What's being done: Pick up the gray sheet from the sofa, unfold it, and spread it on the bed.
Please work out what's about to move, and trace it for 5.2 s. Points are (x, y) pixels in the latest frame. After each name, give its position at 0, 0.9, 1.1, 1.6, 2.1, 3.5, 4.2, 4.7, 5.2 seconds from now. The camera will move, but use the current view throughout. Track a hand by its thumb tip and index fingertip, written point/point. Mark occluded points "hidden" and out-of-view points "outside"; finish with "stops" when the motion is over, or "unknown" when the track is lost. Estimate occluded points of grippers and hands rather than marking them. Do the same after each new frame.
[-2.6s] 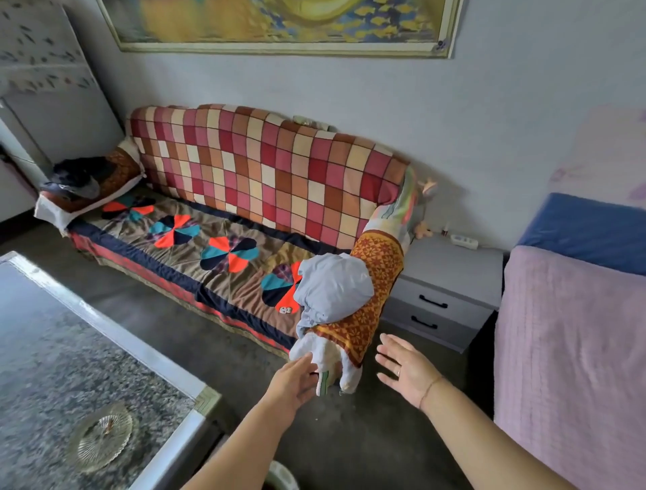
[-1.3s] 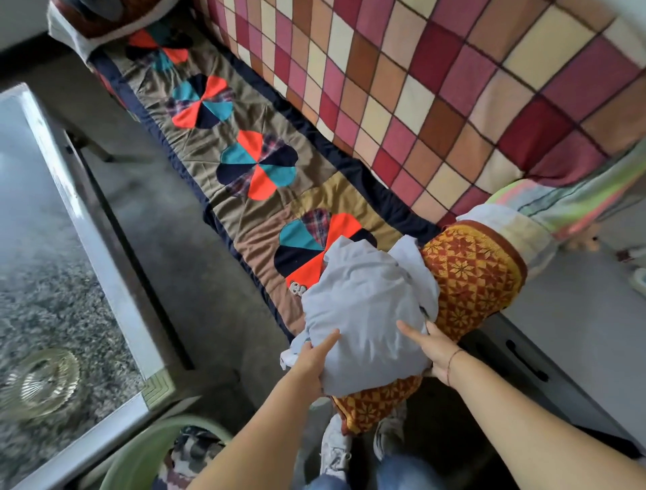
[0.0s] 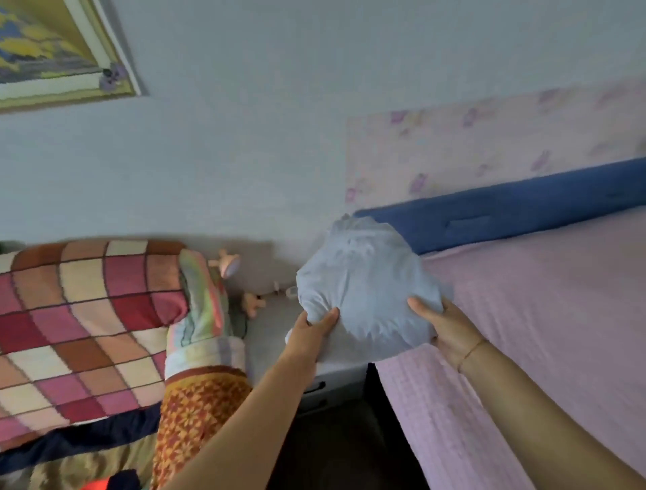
gray sheet: (365, 283) outside (637, 377) (637, 377) (640, 375) (589, 421) (590, 401) (577, 393) (568, 390)
left hand: (341, 306)/(326, 304) (632, 319)/(626, 301) (598, 341)/(571, 328) (618, 352)/(596, 348) (618, 337)/(599, 348) (519, 407)/(495, 419) (555, 351)/(552, 381) (510, 346)/(500, 348) (493, 340)/(490, 342)
right hand: (407, 294)/(402, 288) outside outside outside outside (582, 485)/outside (588, 380)/(562, 379) (575, 377)/(561, 385) (538, 369)/(572, 403)

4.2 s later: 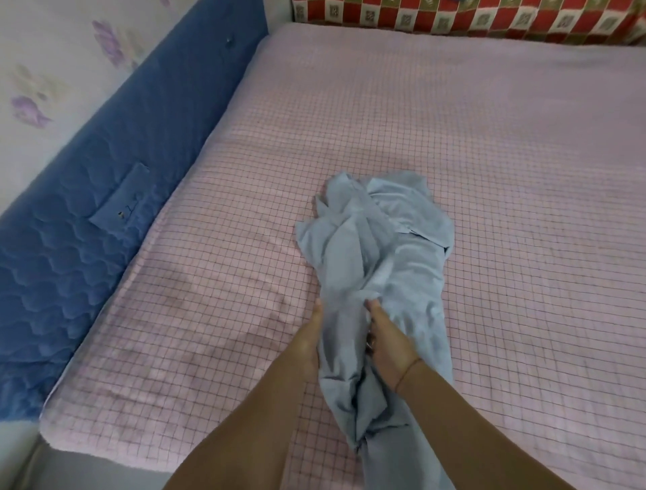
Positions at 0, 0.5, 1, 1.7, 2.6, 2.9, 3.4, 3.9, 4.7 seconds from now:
gray sheet: (378, 303) (364, 297) (358, 299) (357, 298) (448, 327) (452, 331) (447, 327) (503, 344) (608, 349)
left hand: (324, 293)/(345, 312) (291, 313)/(287, 320) (274, 323)/(274, 333) (277, 306)/(258, 312) (440, 330)/(409, 327) (487, 339)/(457, 352) (527, 334)/(558, 361) (572, 326)/(588, 350) outside
right hand: (366, 298)/(350, 307) (355, 297)/(353, 311) (328, 314)/(368, 305) (340, 312)/(342, 319) outside/(641, 410) (587, 368)/(598, 369) (554, 358)/(572, 371) outside outside

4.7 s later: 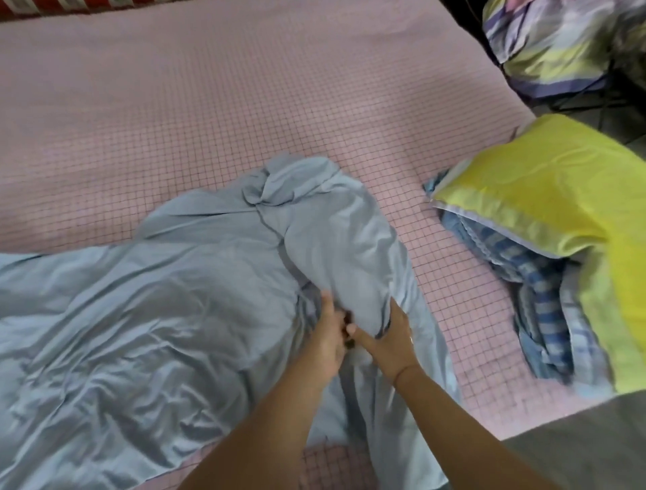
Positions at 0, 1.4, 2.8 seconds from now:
gray sheet: (237, 323) (285, 304) (297, 260)
left hand: (325, 287)/(362, 300) (285, 287)/(318, 290) (281, 200)/(300, 228)
right hand: (344, 325)/(382, 295) (364, 248)/(361, 243) (327, 185)/(326, 190)

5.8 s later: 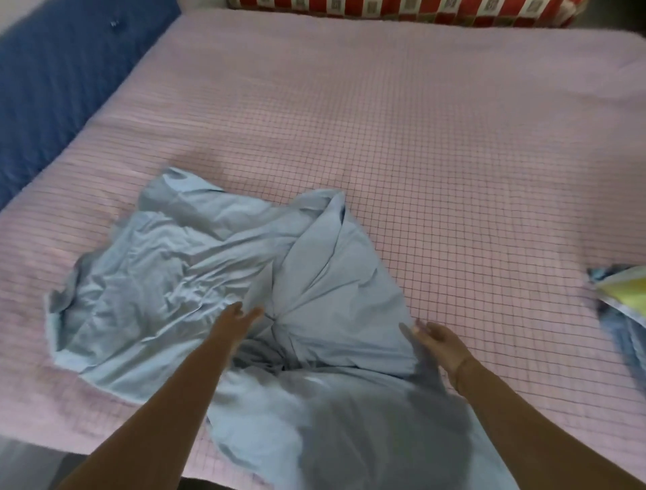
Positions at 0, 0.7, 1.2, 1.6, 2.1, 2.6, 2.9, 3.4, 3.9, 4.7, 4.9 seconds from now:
gray sheet: (283, 333) (258, 305) (249, 314) (274, 341) (287, 347) (281, 334) (328, 318) (402, 253) (390, 265) (457, 104) outside
left hand: (264, 303)/(245, 302) (344, 281)/(325, 294) (321, 278)/(310, 284) (303, 280)/(272, 271) (323, 380)/(272, 370) (384, 413)/(358, 380) (464, 351)/(444, 336) (491, 191)/(488, 209) (404, 208)/(373, 210) (459, 42)/(446, 26) outside
right hand: (406, 320)/(410, 325) (357, 322)/(350, 324) (313, 317)/(302, 321) (415, 371)/(430, 341) (444, 437)/(443, 425) (397, 392)/(407, 372) (479, 289)/(471, 274) (552, 142)/(573, 125) (470, 284)/(511, 320) (495, 61)/(507, 55) outside

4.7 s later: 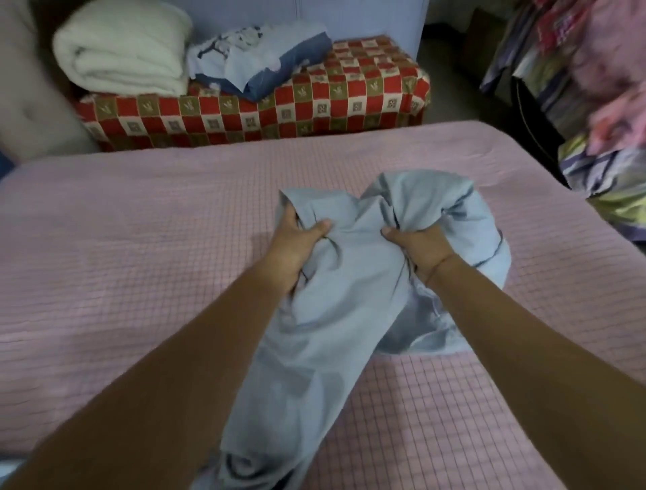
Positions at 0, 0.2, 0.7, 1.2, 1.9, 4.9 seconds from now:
gray sheet: (353, 288) (317, 143) (261, 241) (191, 325) (124, 440) outside
left hand: (331, 220)/(311, 198) (270, 71)/(239, 29) (207, 255)/(180, 241) (90, 420)/(40, 416) outside unknown
right hand: (381, 229)/(390, 212) (346, 39)/(367, 36) (299, 224)/(322, 229) (173, 374)/(208, 349) outside/(64, 481) outside

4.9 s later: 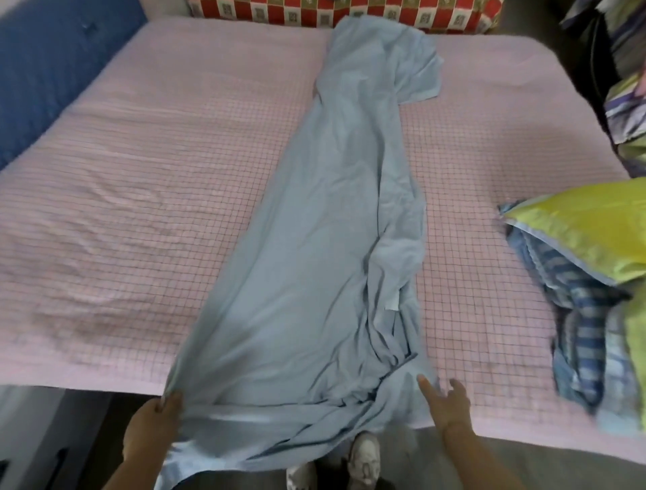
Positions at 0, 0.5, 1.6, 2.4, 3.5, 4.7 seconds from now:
gray sheet: (328, 263) (330, 264) (344, 282) (340, 259) (60, 257) (298, 259)
left hand: (175, 394)/(170, 415) (272, 367)/(255, 358) (400, 370)/(400, 380) (199, 343)/(190, 351) outside (296, 365)/(276, 369)
right hand: (419, 384)/(444, 400) (423, 391)/(435, 408) (433, 364)/(435, 359) (285, 255)/(307, 248) (14, 159)/(19, 161) (402, 358)/(419, 345)

